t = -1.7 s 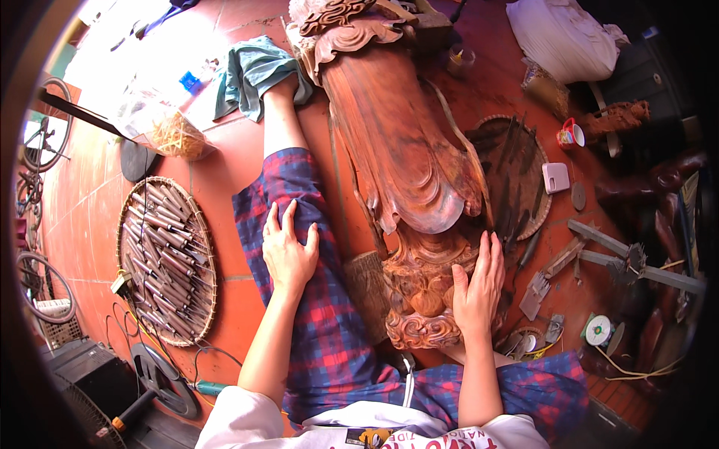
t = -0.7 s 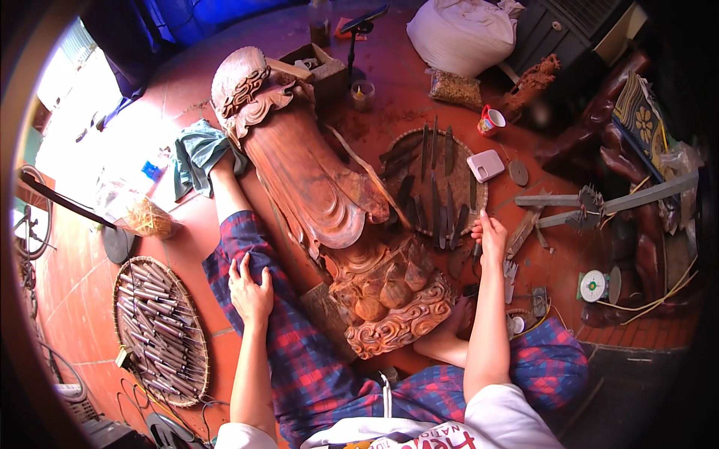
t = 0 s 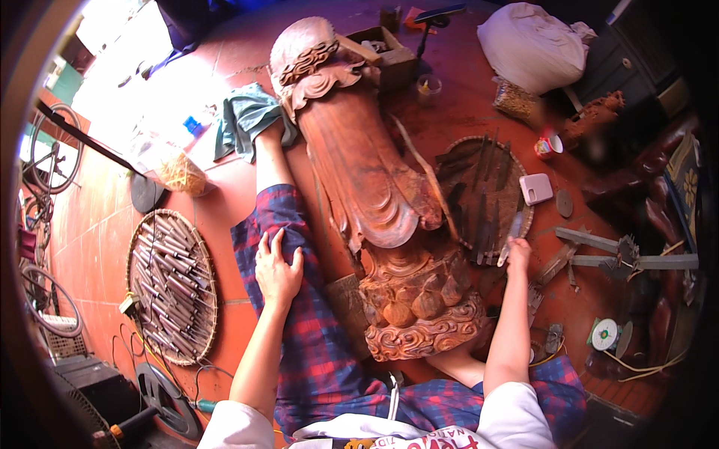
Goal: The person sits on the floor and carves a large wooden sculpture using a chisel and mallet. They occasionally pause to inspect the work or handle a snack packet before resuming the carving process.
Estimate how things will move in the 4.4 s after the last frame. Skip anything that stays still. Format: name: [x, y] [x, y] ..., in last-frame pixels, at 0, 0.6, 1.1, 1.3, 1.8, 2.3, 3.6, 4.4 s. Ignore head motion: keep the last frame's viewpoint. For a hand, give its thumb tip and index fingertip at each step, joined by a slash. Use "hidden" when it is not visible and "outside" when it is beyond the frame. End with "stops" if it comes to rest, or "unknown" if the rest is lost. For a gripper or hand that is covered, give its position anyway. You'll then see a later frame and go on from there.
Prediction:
flat steel scraper blade: [510, 238] [471, 260] [453, 254] [458, 245] [457, 235] [461, 239] [465, 240] [458, 219]
left hand: [300, 250]/[282, 231] [295, 250]/[275, 231] [295, 253]/[276, 234] [322, 275]/[313, 256] [467, 304]/[450, 254] [476, 300]/[451, 246] [486, 317]/[470, 255] [479, 297]/[449, 238]
right hand: [512, 237]/[512, 242] [448, 244]/[441, 237] [426, 246]/[422, 239] [424, 242]/[422, 235] [423, 244]/[425, 245] [426, 239]/[428, 243] [445, 237]/[441, 234] [429, 236]/[431, 230]

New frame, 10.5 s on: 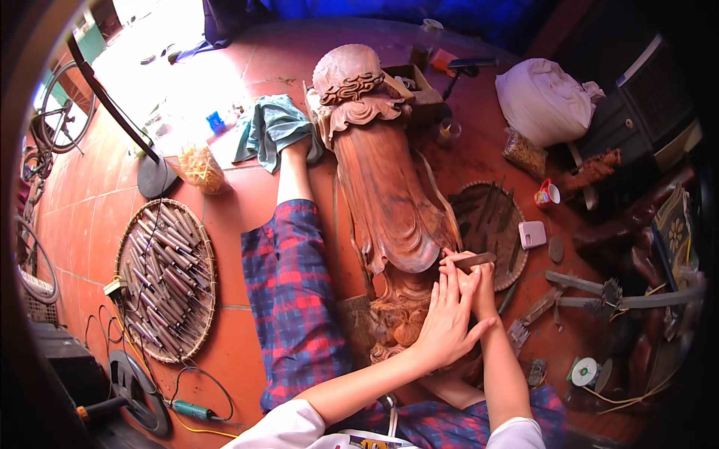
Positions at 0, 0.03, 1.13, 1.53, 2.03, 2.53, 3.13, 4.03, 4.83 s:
flat steel scraper blade: [470, 262] [469, 263] [487, 283] [472, 304] [463, 299] [470, 282] [473, 279] [470, 275] [476, 268]
left hand: [490, 323]/[472, 269] [490, 325]/[472, 271] [463, 338]/[460, 309] [406, 311]/[403, 302] [387, 282]/[387, 280] [390, 283]/[388, 281] stops
right hand: [445, 267]/[442, 264] [445, 268]/[441, 266] [471, 274]/[472, 270] [450, 287]/[448, 283] [429, 287]/[435, 288] [434, 283]/[442, 286] [435, 280]/[443, 286] [436, 274]/[443, 281] [440, 273]/[445, 276]

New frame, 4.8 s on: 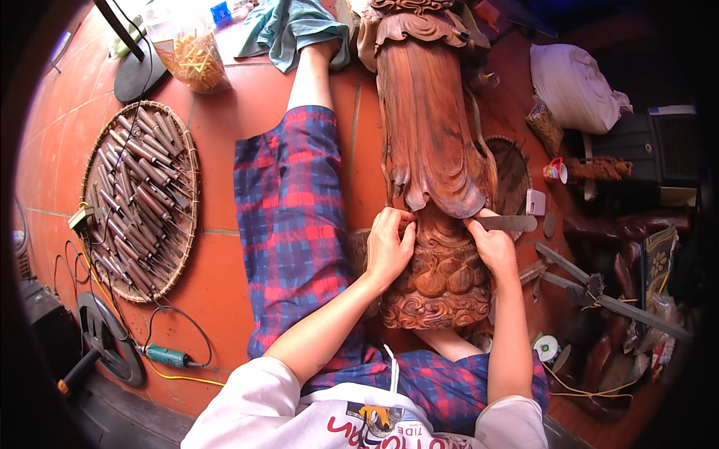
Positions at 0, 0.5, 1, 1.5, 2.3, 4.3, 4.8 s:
flat steel scraper blade: [502, 223] [496, 229] [502, 218] [497, 219] [500, 219] [410, 250] [423, 227]
left hand: [411, 224]/[407, 221] [419, 226]/[414, 222] [419, 229]/[414, 226] [418, 228]/[413, 225] [418, 229]/[413, 226] [401, 252]/[391, 244] [440, 241]/[413, 222]
right hand: [466, 220]/[467, 223] [464, 222]/[472, 224] [464, 220]/[471, 227] [462, 221]/[469, 226] [466, 222]/[470, 228] [350, 283]/[363, 267] [361, 272]/[377, 256]

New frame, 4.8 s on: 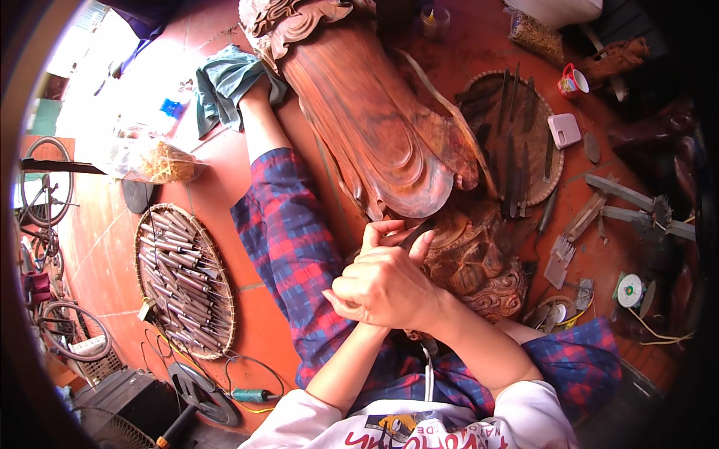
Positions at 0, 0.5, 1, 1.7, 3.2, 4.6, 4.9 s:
flat steel scraper blade: [398, 237] [405, 229] [404, 237] [341, 259] [341, 244] hidden [494, 318]
left hand: [429, 242]/[400, 227] [415, 237]/[396, 225] [413, 241]/[393, 225] [402, 241]/[385, 221] [393, 240]/[376, 213] [392, 248]/[380, 223] [440, 304]/[431, 286]
right hand: [325, 312]/[345, 289] [321, 273]/[357, 269] [318, 327]/[338, 288] [313, 274]/[351, 260] [310, 262]/[349, 244] [317, 320]/[338, 288] [445, 308]/[435, 303]

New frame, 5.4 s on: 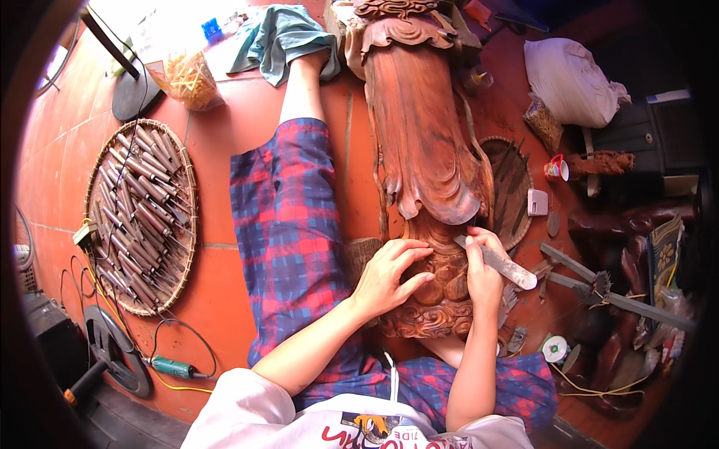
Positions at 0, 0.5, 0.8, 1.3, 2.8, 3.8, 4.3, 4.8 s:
flat steel scraper blade: [497, 262] [498, 245] [496, 241] [484, 240] [500, 235] [496, 232] [510, 238] [515, 291]
left hand: [430, 280]/[429, 251] [438, 286]/[438, 249] [436, 284]/[436, 248] [434, 283]/[433, 246] [432, 281]/[431, 245] [508, 307]/[508, 249] [516, 306]/[521, 251] [523, 287]/[538, 259]
right hand: [470, 239]/[471, 245] [464, 233]/[463, 241] [463, 231]/[464, 240] [458, 229]/[460, 238] [465, 234]/[466, 238] [462, 234]/[465, 232] [480, 232]/[482, 228] [513, 222]/[486, 221]

